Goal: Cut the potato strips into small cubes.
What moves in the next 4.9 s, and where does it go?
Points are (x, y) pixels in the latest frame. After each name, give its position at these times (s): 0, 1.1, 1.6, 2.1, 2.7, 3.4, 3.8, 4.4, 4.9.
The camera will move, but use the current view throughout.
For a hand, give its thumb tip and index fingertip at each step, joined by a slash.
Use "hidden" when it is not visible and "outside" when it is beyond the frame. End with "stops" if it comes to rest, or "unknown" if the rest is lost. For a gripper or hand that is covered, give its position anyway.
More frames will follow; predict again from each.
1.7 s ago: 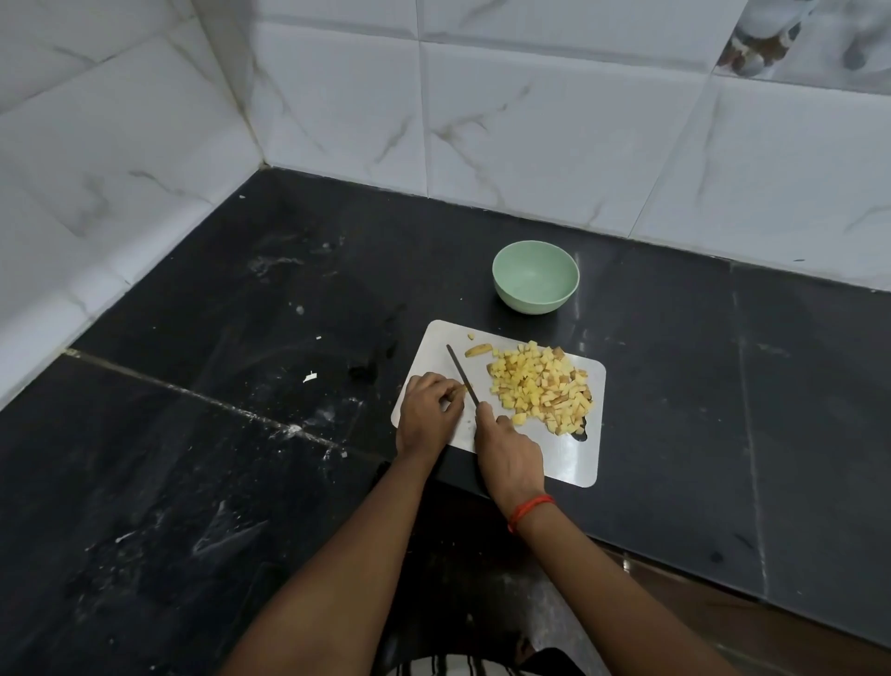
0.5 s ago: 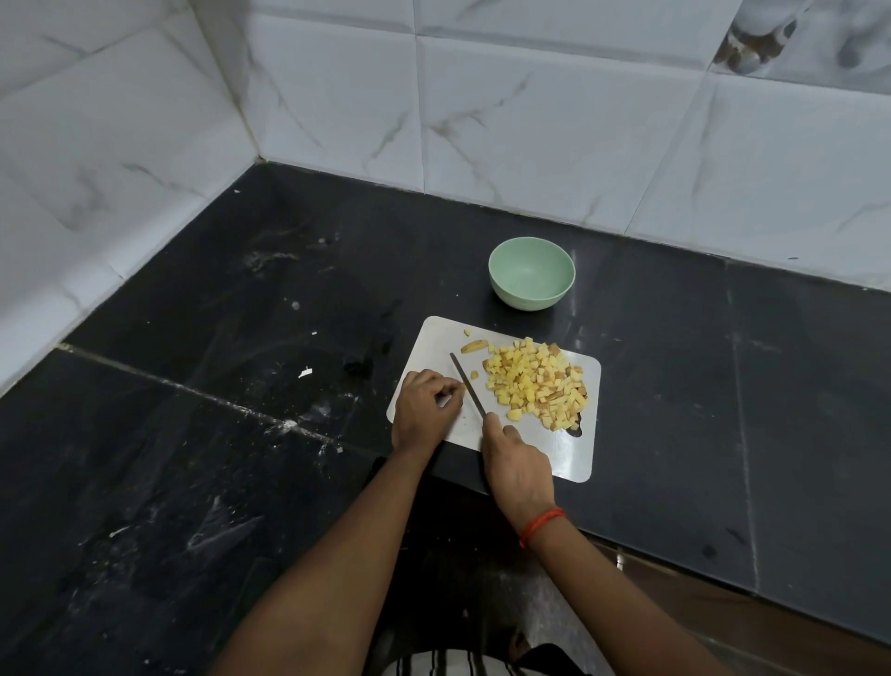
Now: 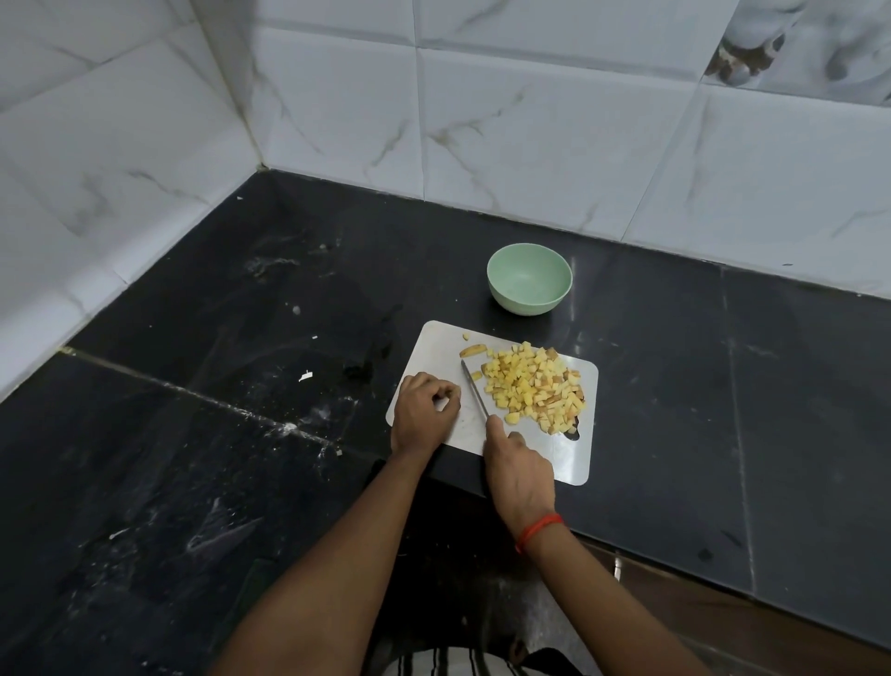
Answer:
black-handled knife: (483, 407) (471, 405) (475, 413) (470, 409) (486, 424) (547, 397) (548, 397) (548, 396) (539, 401)
potato strip: (473, 350) (473, 350) (473, 350) (473, 350) (473, 350) (473, 350) (479, 346) (455, 392) (456, 393)
left hand: (457, 393)/(454, 395) (455, 394)/(452, 397) (451, 390)/(448, 389) (447, 391)/(446, 388) (443, 390)/(444, 386) (477, 369)/(485, 349) (483, 346)/(480, 342) (451, 391)/(447, 385) (454, 399)/(448, 394)
right hand: (502, 447)/(496, 426) (479, 426)/(484, 428) (500, 467)/(491, 435) (480, 436)/(487, 438) (501, 461)/(506, 449) (551, 420)/(556, 423) (550, 421)/(555, 424) (549, 420)/(554, 423) (544, 425)/(547, 426)

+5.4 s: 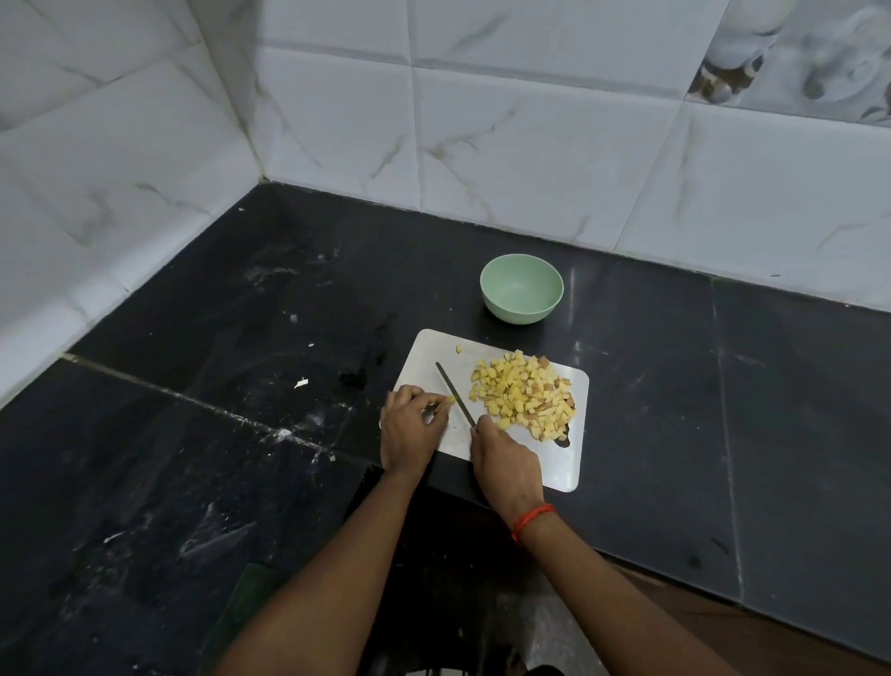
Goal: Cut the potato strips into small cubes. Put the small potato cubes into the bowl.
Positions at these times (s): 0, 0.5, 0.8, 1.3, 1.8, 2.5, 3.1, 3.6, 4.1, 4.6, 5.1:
black-handled knife: (465, 411) (473, 435) (474, 414) (459, 405) (470, 431) (458, 409) (461, 422) (460, 409) (456, 419) (471, 430) (603, 395)
left hand: (449, 403)/(443, 401) (446, 401)/(441, 398) (443, 404)/(440, 400) (447, 404)/(443, 400) (445, 402)/(442, 400) (444, 404)/(443, 402) (445, 404)/(441, 413) (446, 406)/(443, 409) (443, 405)/(442, 411) (441, 405)/(440, 406) (472, 396)/(475, 390)
right hand: (477, 432)/(483, 436) (486, 475)/(492, 468) (487, 443)/(493, 445) (470, 436)/(472, 431) (484, 468)/(488, 462) (470, 439)/(470, 428) (479, 465)/(476, 447) (469, 442)/(477, 444) (467, 442)/(470, 439) (483, 463)/(493, 467) (596, 421)/(603, 420)

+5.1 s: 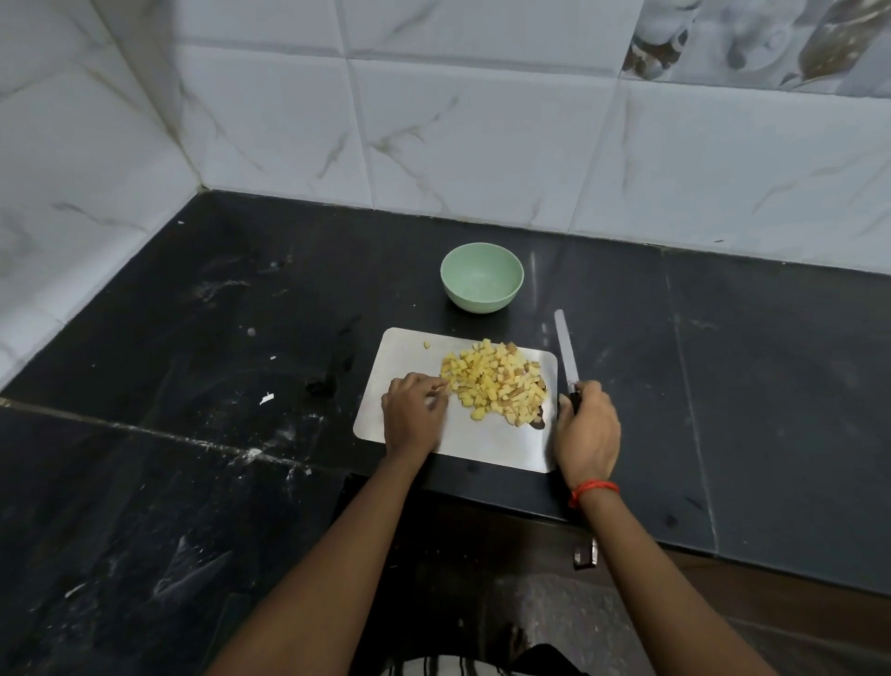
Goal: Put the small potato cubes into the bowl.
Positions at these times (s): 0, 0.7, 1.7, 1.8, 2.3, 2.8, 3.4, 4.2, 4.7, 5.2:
black-handled knife: (571, 374) (580, 397) stops
pile of small potato cubes: (493, 382) (484, 379) (449, 388) (453, 391) (466, 398) (466, 397) (459, 396) (458, 366) (479, 282) (479, 288)
left hand: (444, 391)/(446, 384) (434, 347)/(431, 338) (408, 344)/(416, 334) (412, 344)/(419, 334) (420, 346)/(427, 338) (431, 341)/(435, 339) (432, 340)/(450, 345) (423, 323)/(456, 333) (442, 233)/(477, 244) (450, 207)/(476, 221)
right hand: (567, 400)/(573, 398) (508, 361)/(513, 342) (456, 372)/(460, 354) (474, 345)/(472, 338) (514, 354)/(498, 344) (513, 356)/(505, 342) (481, 354)/(472, 347) (475, 334)/(455, 337) (507, 241)/(483, 250) (514, 225)/(497, 231)

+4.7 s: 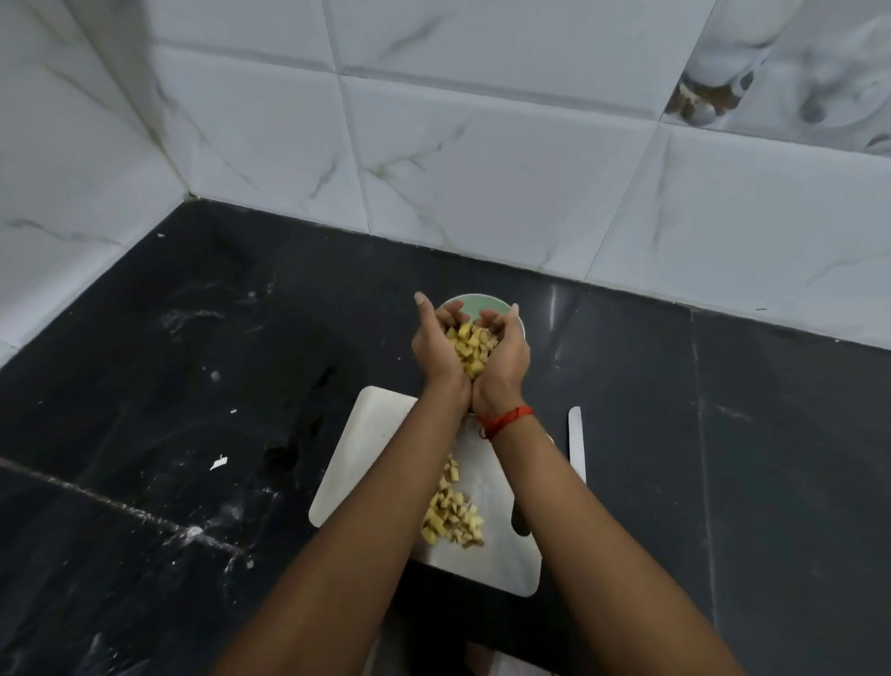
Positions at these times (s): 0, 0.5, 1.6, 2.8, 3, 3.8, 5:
handful of small potato cubes: (451, 512) (451, 512) (437, 510) (439, 501) (438, 495) (441, 470) hidden
left hand: (428, 298)/(469, 314) (442, 265)/(473, 279) (363, 426)/(395, 445) (409, 445)/(416, 447) (420, 455)/(434, 454) (395, 415)/(437, 430) (453, 266)/(485, 287)
right hand: (506, 312)/(475, 321) (517, 290)/(498, 291) (426, 455)/(409, 434) (469, 473)/(462, 449) (459, 466)/(452, 448) (466, 448)/(449, 436) (533, 282)/(514, 279)

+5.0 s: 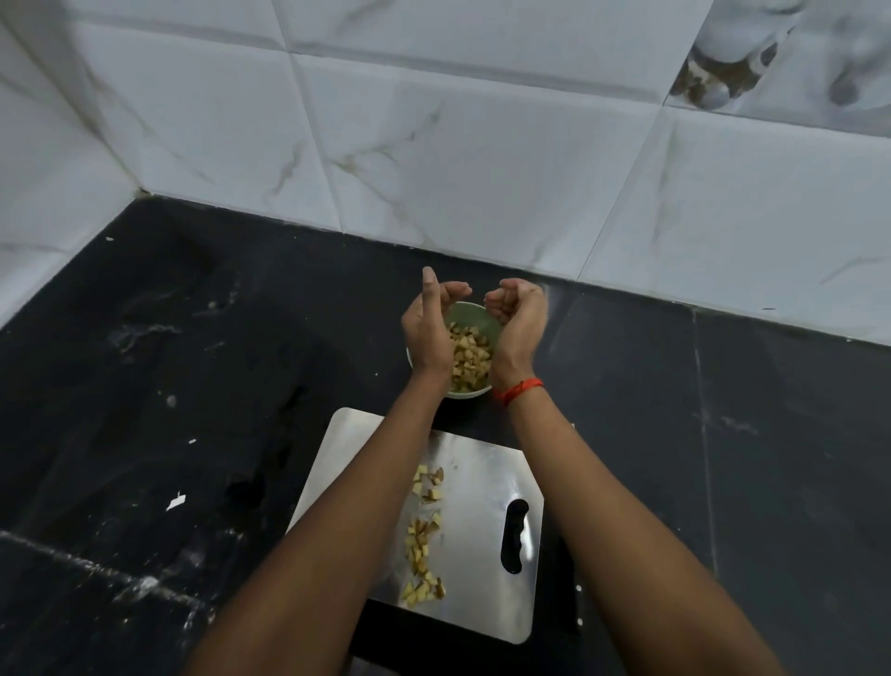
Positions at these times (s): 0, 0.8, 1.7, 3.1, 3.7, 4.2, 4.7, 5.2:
small handful of potato cubes: (423, 541) (415, 575) (369, 567) (421, 483) hidden hidden hidden hidden
left hand: (428, 277)/(467, 297) (344, 494)/(375, 497) (294, 485)/(349, 486) (362, 419)/(411, 419) (404, 266)/(446, 279) (390, 296)/(431, 310) (339, 428)/(379, 442) (334, 452)/(367, 468)
right hand: (520, 292)/(499, 288) (418, 495)/(406, 467) (422, 460)/(411, 457) (474, 430)/(443, 431) (515, 288)/(489, 286) (457, 307)/(445, 305) (441, 415)/(427, 404) (426, 518)/(396, 475)

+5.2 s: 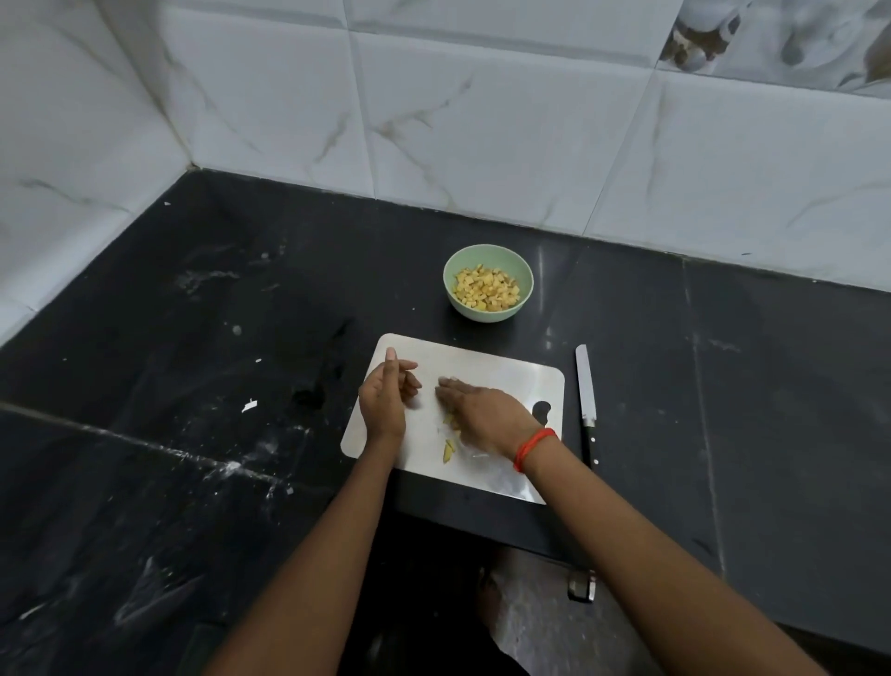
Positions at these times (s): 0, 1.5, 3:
left hand: (390, 353)/(417, 370) (351, 350)/(395, 364) (382, 355)/(401, 367)
right hand: (466, 413)/(438, 381) (452, 371)/(469, 407) (469, 420)/(462, 418)

